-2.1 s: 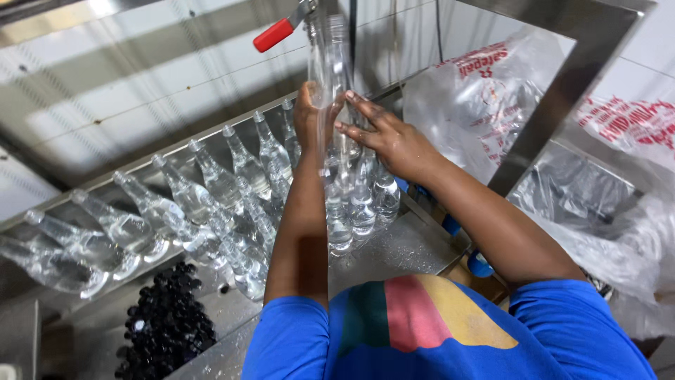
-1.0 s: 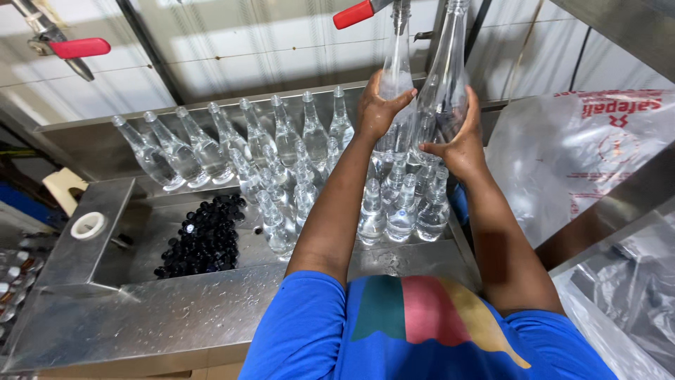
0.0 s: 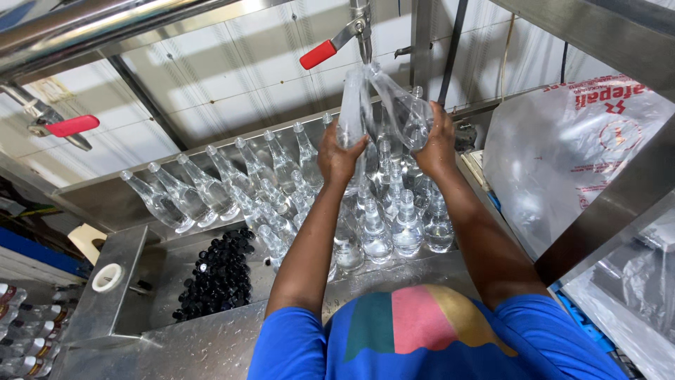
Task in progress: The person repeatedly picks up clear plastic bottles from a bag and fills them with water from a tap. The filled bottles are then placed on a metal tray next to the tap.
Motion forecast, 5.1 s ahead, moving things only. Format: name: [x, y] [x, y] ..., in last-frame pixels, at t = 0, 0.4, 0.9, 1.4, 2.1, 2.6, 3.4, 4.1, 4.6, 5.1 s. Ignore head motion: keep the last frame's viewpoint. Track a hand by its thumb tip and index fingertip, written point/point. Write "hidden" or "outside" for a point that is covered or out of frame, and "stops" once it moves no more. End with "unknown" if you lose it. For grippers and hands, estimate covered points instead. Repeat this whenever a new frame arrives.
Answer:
clear plastic bottle: [351, 121] [337, 122] [348, 114] [244, 149] [248, 231] [256, 236] hidden hidden hidden [250, 243]
clear plastic bottle: [406, 111] [394, 112] [411, 115] [370, 131] [402, 153] [401, 150] [389, 134] [369, 140] [362, 135] [382, 126]
clear plastic bottle: hidden hidden hidden hidden hidden hidden hidden hidden outside [541, 183]
left hand: [369, 139]/[338, 121] [356, 141]/[324, 120] [361, 135]/[335, 110] [277, 165]/[239, 148] [273, 243]/[252, 234] [280, 248]/[254, 238] [405, 114]/[379, 98] [376, 115]/[343, 104] [379, 113]/[356, 99] [398, 112]/[373, 98]
right hand: [413, 153]/[432, 101] [395, 156]/[418, 106] [412, 158]/[435, 108] [363, 160]/[386, 113] [400, 162]/[411, 130] [395, 169]/[414, 130] [388, 180]/[417, 137] [585, 277]/[601, 262] outside [568, 213]/[642, 140]

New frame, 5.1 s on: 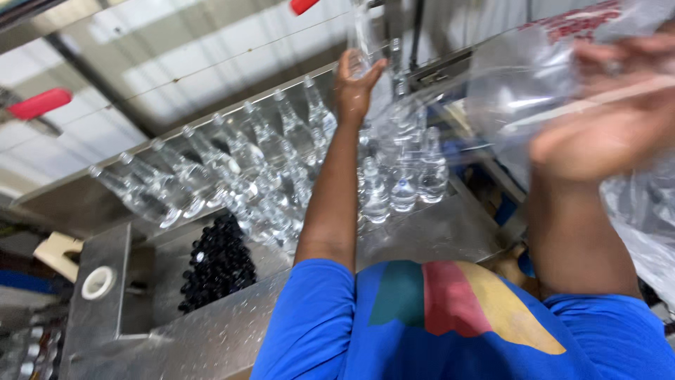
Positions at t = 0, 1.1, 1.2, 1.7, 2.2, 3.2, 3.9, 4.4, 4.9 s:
clear plastic bottle: [369, 79] [376, 69] [377, 68] [372, 65] [372, 64] [367, 65] [333, 74] [344, 71] [249, 128]
clear plastic bottle: [548, 106] [452, 50] [449, 47] [427, 52] [425, 60] [422, 58] [391, 62] [404, 66] [368, 76]
left hand: [386, 61]/[356, 51] [395, 57]/[368, 45] [394, 57]/[366, 45] [390, 59]/[356, 47] [388, 59]/[353, 47] [386, 65]/[356, 51] [352, 97]/[320, 78] [361, 96]/[331, 74] [280, 143]/[236, 127]
right hand: [577, 129]/[645, 47] [428, 79]/[484, 26] [421, 83]/[472, 35] [409, 96]/[444, 44] [408, 96]/[443, 45] [413, 103]/[447, 49] [386, 106]/[413, 53] [400, 110]/[428, 59] [353, 104]/[380, 55]

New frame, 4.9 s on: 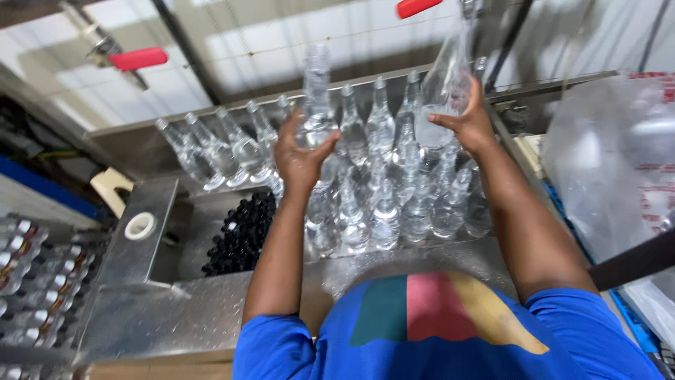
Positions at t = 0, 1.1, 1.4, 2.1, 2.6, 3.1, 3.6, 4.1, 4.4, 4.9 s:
clear plastic bottle: [316, 116] [292, 214] [288, 214] [280, 228] stops
clear plastic bottle: [444, 90] [458, 109] [460, 111] [451, 104] [432, 108] [437, 107] [432, 101] [435, 97] [448, 88] [460, 102]
clear plastic bottle: hidden hidden hidden hidden hidden hidden outside [464, 150] [453, 123] [429, 110]
left hand: [341, 136]/[303, 112] [308, 230]/[284, 219] [297, 229]/[266, 213] [474, 83]/[443, 58] [449, 79]/[422, 60] [451, 80]/[432, 65] [443, 77]/[418, 60] [399, 62]/[414, 63] [420, 78]/[428, 66] [448, 95]/[452, 72]
right hand: [421, 114]/[462, 70] [445, 121]/[478, 87] [442, 120]/[481, 84] [432, 136]/[471, 87] outside outside outside [472, 204]/[505, 138] [459, 170]/[478, 126] [455, 88]/[484, 57]

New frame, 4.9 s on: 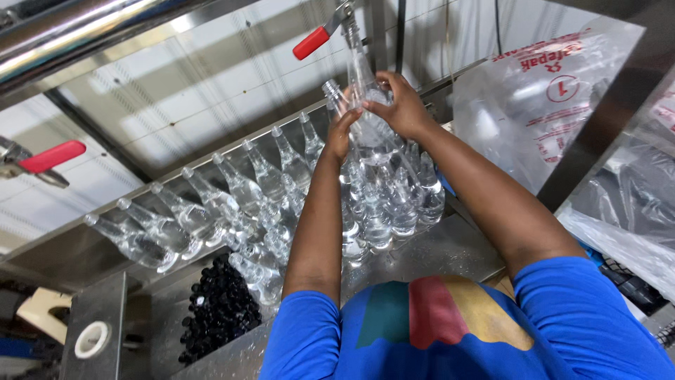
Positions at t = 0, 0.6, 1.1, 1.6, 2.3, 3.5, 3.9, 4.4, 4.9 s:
clear plastic bottle: [371, 114] [371, 124] [360, 119] [351, 119] [354, 129] [379, 125] [462, 164] [457, 189] [461, 182]
clear plastic bottle: [350, 129] [326, 160] [290, 162] [297, 127] [304, 114] [318, 112] [356, 125] [352, 136] [348, 135]
left hand: [360, 112]/[356, 93] [331, 139]/[323, 124] [289, 149]/[267, 148] [314, 116]/[292, 102] [318, 108]/[299, 93] [335, 104]/[314, 86] [347, 77]/[323, 65] [355, 91]/[345, 84] [347, 89]/[333, 83]
right hand: [362, 104]/[376, 74] [344, 90]/[353, 73] [338, 100]/[351, 85] [327, 103]/[334, 89] [330, 120]/[340, 101] [359, 121]/[376, 102] [445, 154]/[465, 143] [445, 183]/[463, 177] [446, 207]/[478, 170]

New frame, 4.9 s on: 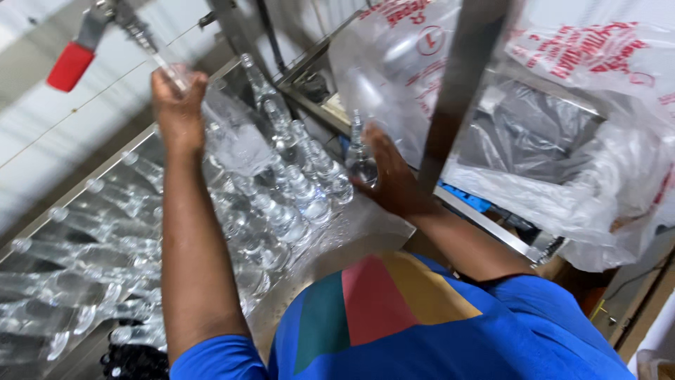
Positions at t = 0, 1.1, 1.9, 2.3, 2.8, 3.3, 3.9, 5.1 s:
clear plastic bottle: [227, 129] [230, 135] [213, 126] [219, 123] [226, 119] [224, 120] [222, 118] [219, 124]
clear plastic bottle: hidden hidden [522, 166] [243, 126] [201, 115] [168, 151] [157, 160] [165, 140]
left hand: [204, 75]/[184, 71] [199, 86]/[183, 82] [142, 73]/[174, 68] [93, 100]/[166, 62] [187, 78]/[187, 50] [157, 111]/[168, 104] [161, 143]/[121, 127] [180, 122]/[141, 98]
right hand: [352, 179]/[370, 136] [427, 144]/[432, 123] [553, 206]/[535, 135] [283, 183]/[283, 133] [223, 100]/[230, 59] [185, 113]/[193, 69] [184, 113]/[202, 59] [181, 115]/[192, 79]

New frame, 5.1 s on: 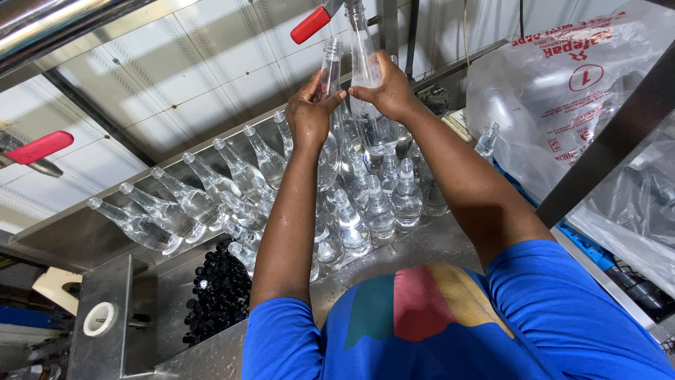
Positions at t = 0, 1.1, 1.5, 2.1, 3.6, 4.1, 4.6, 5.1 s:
clear plastic bottle: [372, 103] [385, 102] [402, 100] [389, 100] [500, 203] stops
clear plastic bottle: [327, 106] [336, 100] [348, 105] [336, 100] [365, 115] [359, 125] stops
left hand: [345, 93]/[323, 68] [355, 85]/[333, 64] [368, 77]/[346, 54] [352, 87]/[331, 62] [363, 56]/[357, 55] [347, 67]/[342, 67] [348, 67]/[343, 67] [351, 67]/[341, 60]
right hand: [348, 88]/[364, 63] [362, 104]/[379, 77] [380, 105]/[400, 76] [369, 106]/[384, 78] [465, 211]/[518, 186] [623, 189]/[626, 185] [564, 232]/[572, 234] [613, 204]/[620, 209]

